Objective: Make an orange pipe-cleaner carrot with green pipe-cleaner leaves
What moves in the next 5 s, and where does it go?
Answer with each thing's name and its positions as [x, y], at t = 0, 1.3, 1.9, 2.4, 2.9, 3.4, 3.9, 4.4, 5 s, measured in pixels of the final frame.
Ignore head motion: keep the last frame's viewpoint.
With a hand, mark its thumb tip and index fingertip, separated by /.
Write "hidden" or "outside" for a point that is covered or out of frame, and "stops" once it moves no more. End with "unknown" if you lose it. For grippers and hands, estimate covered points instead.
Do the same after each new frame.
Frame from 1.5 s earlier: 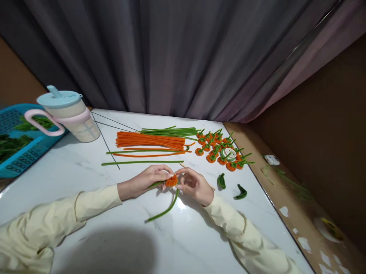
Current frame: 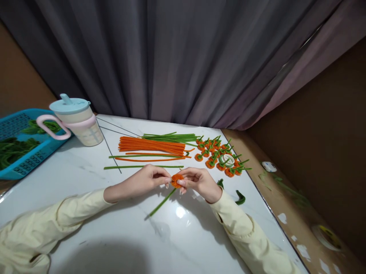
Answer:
orange pipe-cleaner coil with green stem: [177, 181] [177, 200] [181, 195] [182, 200] [178, 184] [177, 182] [170, 184] [171, 182] [173, 186]
left hand: [172, 179]/[169, 187] [173, 193]/[170, 199] [179, 196]/[173, 200] [179, 197]/[171, 204] [175, 184]/[172, 193] [178, 180]/[182, 176] [175, 194]/[183, 182] [174, 188]/[183, 178] [174, 192]/[178, 184]
right hand: [178, 182]/[177, 178] [171, 204]/[175, 197] [180, 201]/[180, 191] [184, 205]/[183, 194] [176, 194]/[175, 179] [179, 189]/[178, 175] [181, 185]/[174, 187] [177, 190]/[177, 199] [178, 187]/[178, 192]

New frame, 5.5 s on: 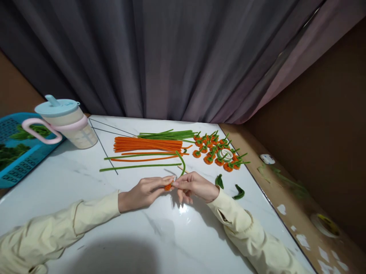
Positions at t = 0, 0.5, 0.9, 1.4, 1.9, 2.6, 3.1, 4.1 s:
orange pipe-cleaner coil with green stem: [169, 186] [169, 185] [171, 177] [170, 181] stops
left hand: [166, 189]/[176, 181] [167, 190]/[177, 178] [171, 179]/[172, 175] [172, 177]/[166, 180] [172, 176]/[167, 176] [170, 176]/[170, 174] [171, 183]/[171, 179] [168, 182]/[173, 176]
right hand: [172, 183]/[174, 192] [169, 182]/[175, 192] [176, 181]/[174, 189] [174, 183]/[172, 188] [173, 181]/[171, 187] stops

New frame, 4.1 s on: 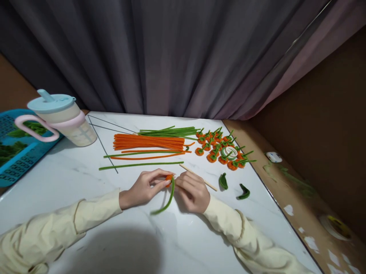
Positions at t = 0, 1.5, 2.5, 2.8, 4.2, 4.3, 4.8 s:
orange pipe-cleaner coil with green stem: [170, 180] [173, 186] [182, 183] [179, 185] [177, 187] [176, 187] [170, 189]
left hand: [169, 183]/[174, 177] [172, 187]/[181, 177] [178, 175]/[180, 183] [183, 181]/[181, 182] [163, 191]/[178, 188] [162, 189]/[177, 187] [163, 189]/[172, 189]
right hand: [178, 185]/[173, 185] [169, 190]/[175, 194] [184, 188]/[184, 189] [183, 188]/[180, 186] [182, 188]/[176, 189] [180, 190]/[175, 190] [177, 190]/[170, 192]

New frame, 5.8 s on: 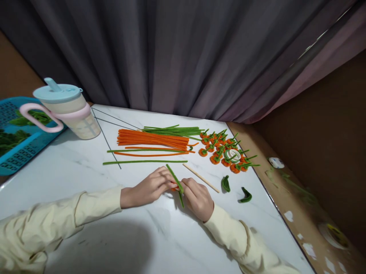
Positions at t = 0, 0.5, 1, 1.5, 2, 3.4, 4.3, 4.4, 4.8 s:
left hand: [173, 185]/[178, 187] [173, 179]/[175, 179] [177, 180]/[176, 177] [177, 183]/[178, 183] [178, 194]/[182, 180] [179, 190]/[183, 181] [177, 193]/[179, 185] stops
right hand: [182, 188]/[176, 184] [181, 182]/[177, 184] [181, 181]/[182, 184] [181, 186]/[180, 185] [180, 187]/[181, 184] [183, 185]/[182, 185] [190, 187]/[184, 187] [190, 187]/[183, 188] [190, 188]/[182, 190]

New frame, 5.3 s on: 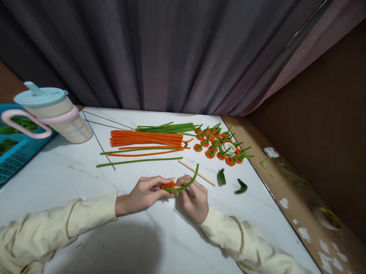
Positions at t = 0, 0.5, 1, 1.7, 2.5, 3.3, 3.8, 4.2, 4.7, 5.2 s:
orange pipe-cleaner coil with green stem: [168, 186] [174, 181] [174, 181] [169, 175] [168, 175] [167, 186] [171, 185] [172, 186] [172, 185] [172, 182]
left hand: [171, 192]/[174, 185] [172, 188]/[175, 173] [173, 186]/[174, 184] [171, 177]/[169, 182] [170, 176]/[168, 182] [169, 183]/[163, 191] [173, 181]/[166, 190] [172, 185]/[167, 193] [173, 184]/[170, 188] [173, 184]/[169, 186]
right hand: [182, 186]/[176, 189] [176, 179]/[180, 180] [180, 184]/[179, 184] [176, 176]/[179, 179] [185, 179]/[179, 174] [178, 189]/[169, 188] [174, 189]/[170, 186] [173, 191]/[171, 188] [172, 188]/[172, 187] [172, 185]/[171, 182]

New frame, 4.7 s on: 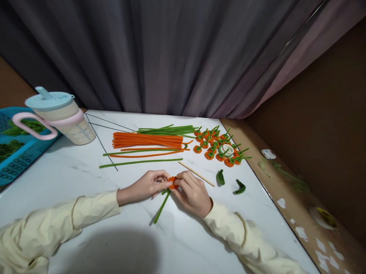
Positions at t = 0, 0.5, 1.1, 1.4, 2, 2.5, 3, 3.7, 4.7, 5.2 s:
left hand: [174, 183]/[171, 186] [174, 182]/[170, 185] [171, 181]/[177, 177] [172, 183]/[175, 178] [172, 190]/[175, 183] [173, 189]/[175, 180] [173, 190]/[175, 180] [174, 191]/[175, 183] stops
right hand: [173, 187]/[173, 185] [173, 184]/[171, 181] [172, 188]/[172, 186] [170, 187]/[172, 184] [170, 191]/[170, 190] [172, 190]/[169, 190] [171, 192]/[169, 188] [169, 193]/[171, 192] [172, 191]/[172, 194] [169, 194]/[169, 188]

